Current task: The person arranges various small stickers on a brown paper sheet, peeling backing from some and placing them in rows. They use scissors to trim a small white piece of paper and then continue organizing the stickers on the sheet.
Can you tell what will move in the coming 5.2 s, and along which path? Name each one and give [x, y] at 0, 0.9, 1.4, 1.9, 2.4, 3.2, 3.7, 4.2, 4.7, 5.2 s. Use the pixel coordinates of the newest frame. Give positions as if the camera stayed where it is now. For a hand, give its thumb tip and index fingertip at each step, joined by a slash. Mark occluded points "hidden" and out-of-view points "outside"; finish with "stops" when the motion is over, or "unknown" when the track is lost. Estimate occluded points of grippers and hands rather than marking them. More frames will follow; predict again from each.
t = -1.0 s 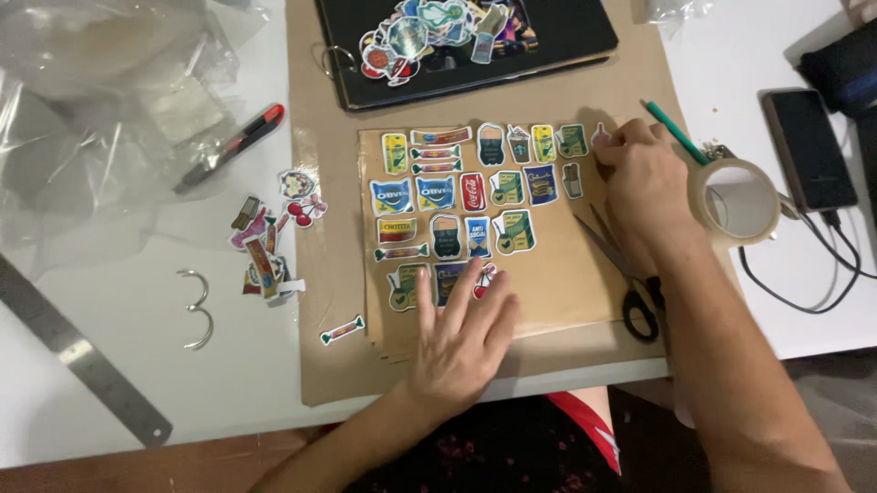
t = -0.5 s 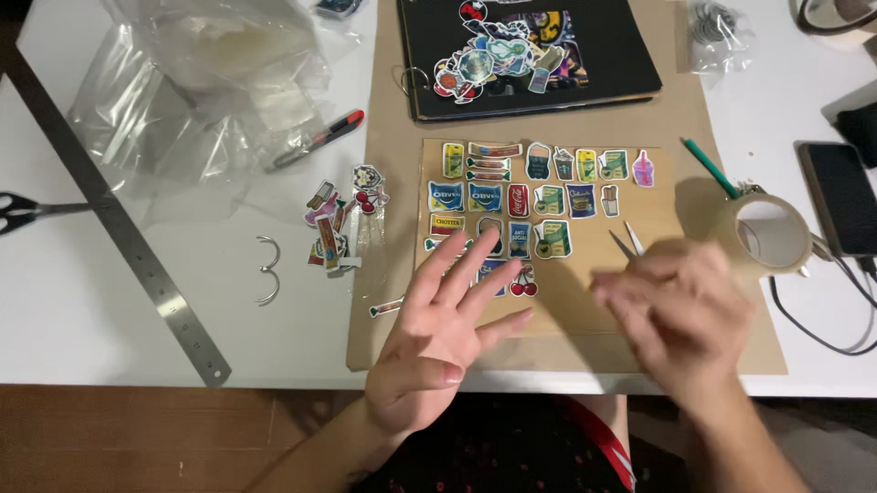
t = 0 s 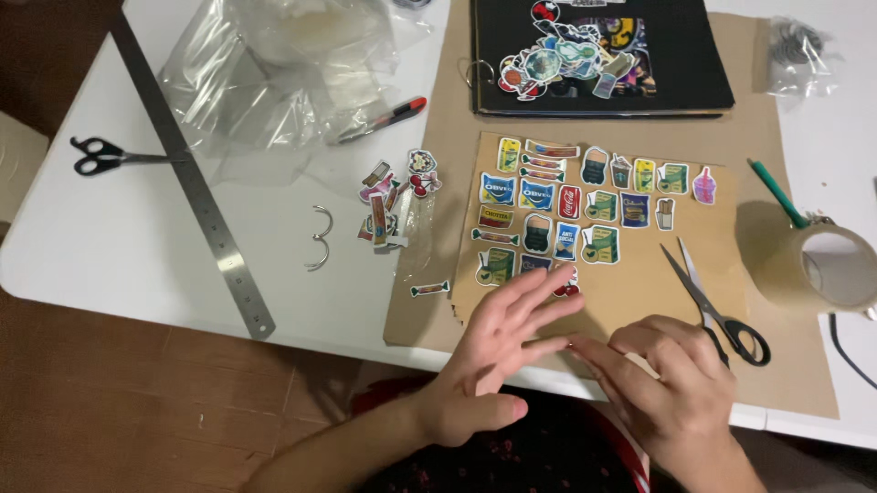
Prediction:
round white cartoon sticker: [422, 162] [427, 168] [576, 331] [586, 363] [583, 363] [610, 285] [611, 282] [572, 323] [604, 287] [599, 282]
left hand: [523, 400]/[541, 276] [426, 178]/[418, 159] [567, 353]/[560, 340] [585, 416]/[581, 397] [584, 387]/[588, 377] [591, 399]/[577, 322] [586, 386]/[566, 343] [573, 376]/[565, 340] stops
right hand: [577, 348]/[587, 340] [631, 347]/[632, 337] [580, 399]/[608, 358] [598, 388]/[584, 374] [580, 388]/[579, 361] [616, 287]/[628, 273] [620, 286]/[628, 277] [579, 329]/[588, 318] [610, 294]/[628, 285] [606, 284]/[618, 276]

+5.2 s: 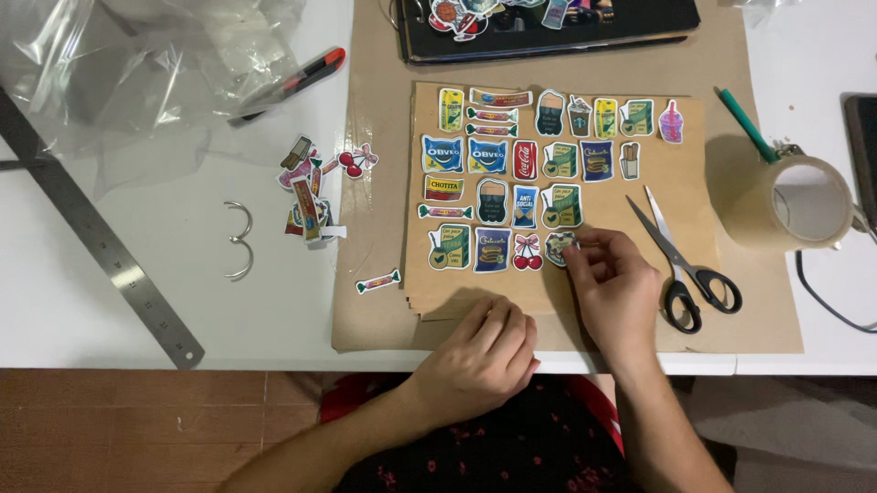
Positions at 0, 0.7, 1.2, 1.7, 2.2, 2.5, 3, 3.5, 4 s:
long orange candy bar sticker: [306, 208] [306, 208] [292, 185] [255, 172] [380, 168] stops
noodle bowl sticker: hidden [289, 227] [287, 215] [285, 204] [373, 204] stops
thin wrapped-candy sticker with white backing: [332, 231] [332, 231] [332, 231] [332, 231] [333, 228] [334, 226] [332, 226] [365, 266] [399, 306]
left hand: [536, 358]/[527, 320] [482, 316]/[484, 298] [314, 216]/[280, 205] [278, 195]/[263, 199] [375, 198]/[357, 171] [323, 242]/[322, 229] [297, 234]/[311, 241] [301, 243]/[314, 235] [386, 306]/[391, 303]
right hand: [568, 249]/[580, 239] [548, 252]/[570, 268] [610, 258]/[614, 240] [664, 265]/[671, 250] [671, 272]/[675, 263] [661, 271]/[665, 260] [660, 278]/[666, 263] [651, 278]/[657, 259] [643, 281]/[647, 263]

